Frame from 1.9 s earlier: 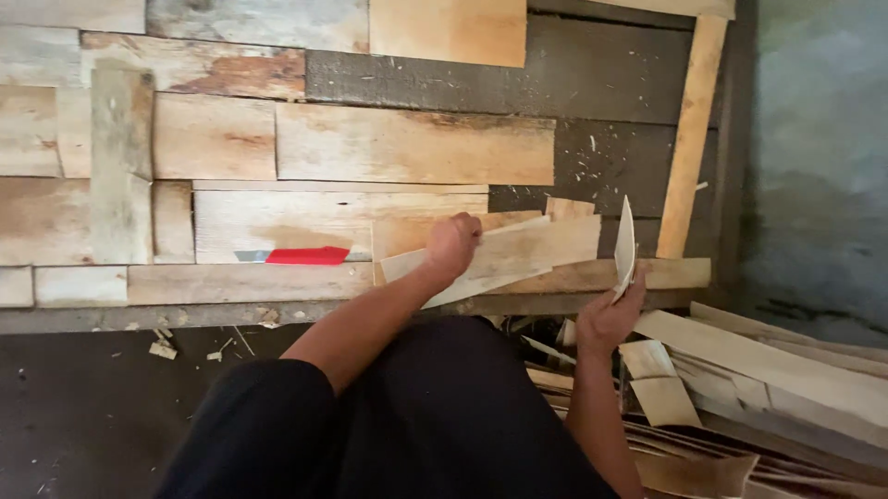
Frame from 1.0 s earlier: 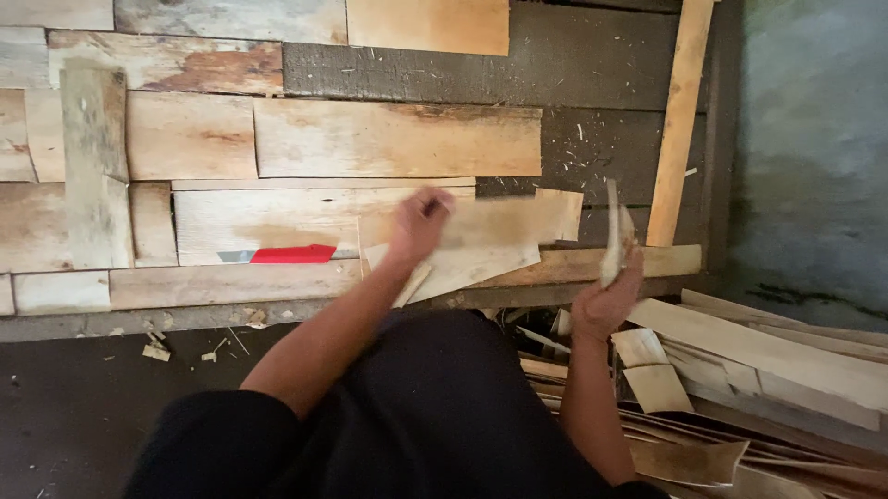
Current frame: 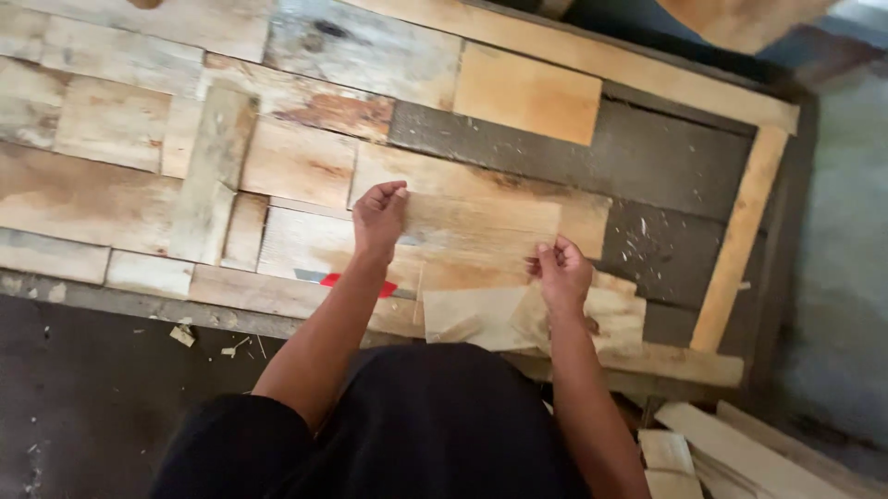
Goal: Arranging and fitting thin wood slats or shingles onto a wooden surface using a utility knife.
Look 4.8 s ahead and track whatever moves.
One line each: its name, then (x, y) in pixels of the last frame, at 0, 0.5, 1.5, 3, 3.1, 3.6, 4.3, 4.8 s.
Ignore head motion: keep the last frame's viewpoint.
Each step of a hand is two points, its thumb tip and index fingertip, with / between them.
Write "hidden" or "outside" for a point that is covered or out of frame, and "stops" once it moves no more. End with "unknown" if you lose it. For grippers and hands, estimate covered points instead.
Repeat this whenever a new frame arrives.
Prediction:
pale rectangular wood slat: (480, 230) (481, 159) (459, 138) stops
left hand: (404, 190)/(404, 184) (368, 145)/(370, 135) (388, 137)/(391, 136) (386, 140)/(391, 137) (378, 139)/(388, 134) (390, 142)/(393, 136) stops
right hand: (542, 245)/(543, 237) (545, 179)/(542, 179) (520, 162)/(525, 159) (513, 161)/(525, 145) (511, 162)/(523, 146) (508, 171)/(522, 150) stops

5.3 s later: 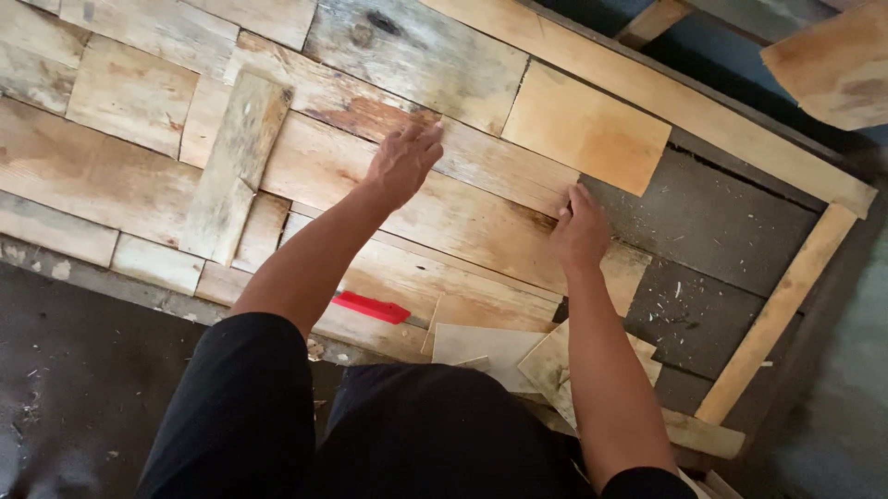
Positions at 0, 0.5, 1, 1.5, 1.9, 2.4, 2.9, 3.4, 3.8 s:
pale rectangular wood slat: (504, 168) (506, 167) (507, 164) (505, 166) (512, 196) stops
left hand: (426, 163)/(433, 152) (417, 162)/(435, 145) (416, 158)/(437, 139) (417, 153)/(435, 142) (411, 149)/(431, 139) (410, 272)/(413, 263) (483, 393)/(487, 367) (533, 383)/(519, 347) (548, 373)/(533, 355)
right hand: (565, 209)/(574, 187) (567, 208)/(574, 185) (562, 211)/(569, 183) (564, 214)/(567, 185) (579, 218)/(595, 192) (601, 408)/(635, 384) (567, 438)/(607, 397) (562, 444)/(588, 410) (561, 443)/(602, 418)

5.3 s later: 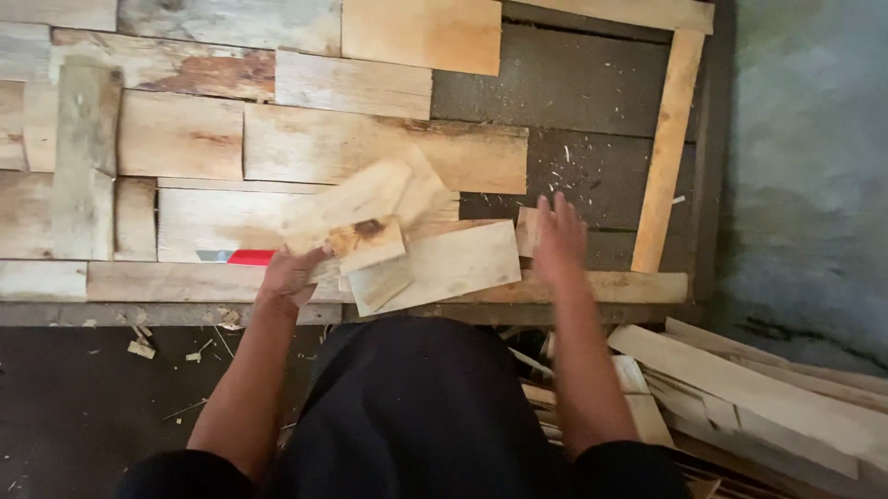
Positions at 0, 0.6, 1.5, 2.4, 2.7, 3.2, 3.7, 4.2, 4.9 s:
bunch of short veneer offcuts: (364, 215) (368, 239) (371, 224) (397, 214) stops
small square veneer piece: (531, 231) (528, 241) (460, 240) stops
narrow orange wood strip: (667, 151) (667, 151) (625, 147) (633, 144) (632, 144) (644, 159) (644, 158) (636, 152) (629, 142)
left hand: (326, 246)/(320, 226) (321, 251)/(296, 240) (362, 246)/(345, 222) (371, 243)/(360, 223) (377, 244)/(368, 224) (391, 250)/(384, 230) (393, 253)/(387, 232) (399, 256)/(393, 233) (448, 190)/(445, 160)
right hand: (553, 246)/(546, 195) (528, 273)/(545, 218) (603, 222)/(635, 205) (624, 222)/(649, 210) (625, 224)/(646, 223) (633, 221)/(659, 226) (634, 215)/(661, 224) (628, 212)/(652, 224) (625, 207)/(642, 219)

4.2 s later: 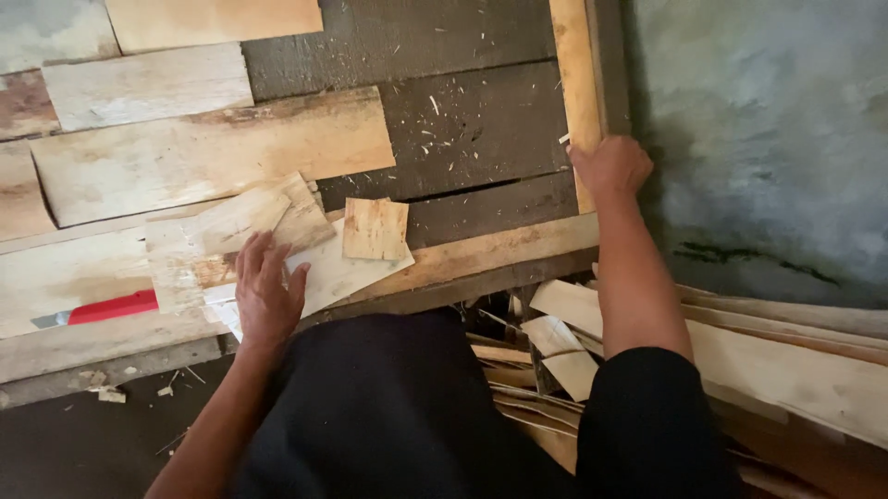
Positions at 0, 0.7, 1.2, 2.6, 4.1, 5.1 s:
left hand: (303, 267)/(286, 247) (340, 183)/(325, 151) (461, 19)/outside outside outside outside
right hand: (570, 153)/(601, 160) (567, 146)/(591, 156) (565, 157)/(593, 156) (566, 158)/(593, 151) (568, 158)/(596, 144) (584, 149)/(603, 137)

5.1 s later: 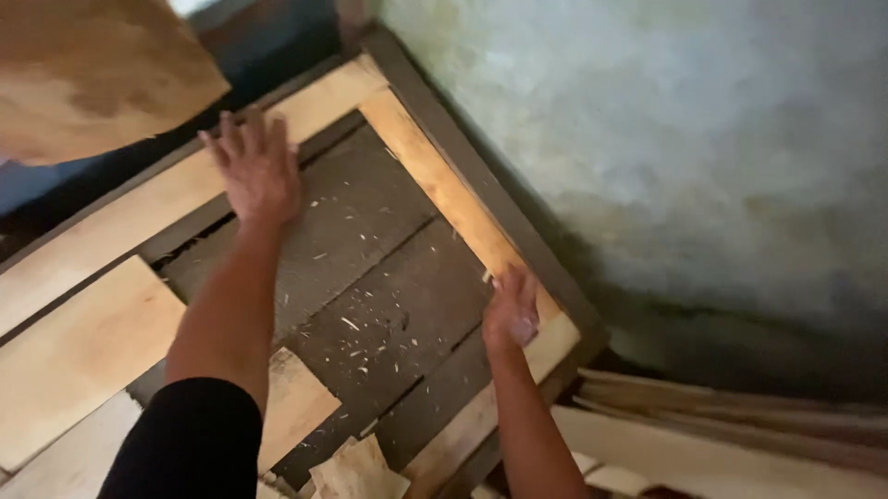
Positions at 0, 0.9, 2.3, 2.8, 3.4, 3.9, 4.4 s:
narrow orange wood strip: (458, 202) (456, 201) (466, 224) (473, 222) (481, 201) stops
long tan wood strip: (139, 218) (123, 205) stops
left hand: (295, 149)/(278, 117) (319, 173)/(287, 128) unknown
right hand: (497, 283)/(509, 265) (493, 275)/(499, 259) (327, 169)/(350, 126) (325, 154)/(347, 113) (331, 162)/(354, 122) (155, 303)/(142, 257) (138, 315)/(119, 265)

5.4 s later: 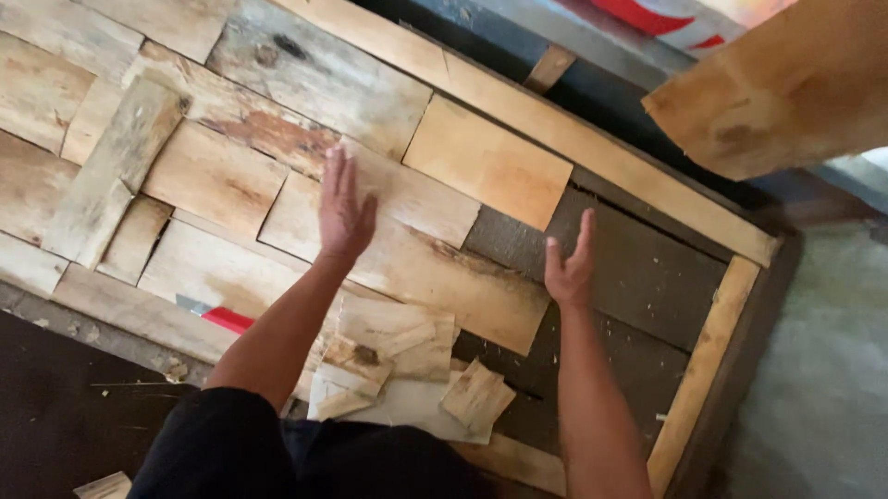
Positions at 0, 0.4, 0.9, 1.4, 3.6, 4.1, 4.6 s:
left hand: (372, 197)/(349, 156) (346, 279)/(315, 244) (363, 415)/(358, 379) outside outside outside outside
right hand: (552, 240)/(588, 212) (587, 356)/(612, 342) (525, 445)/(524, 440) outside unknown

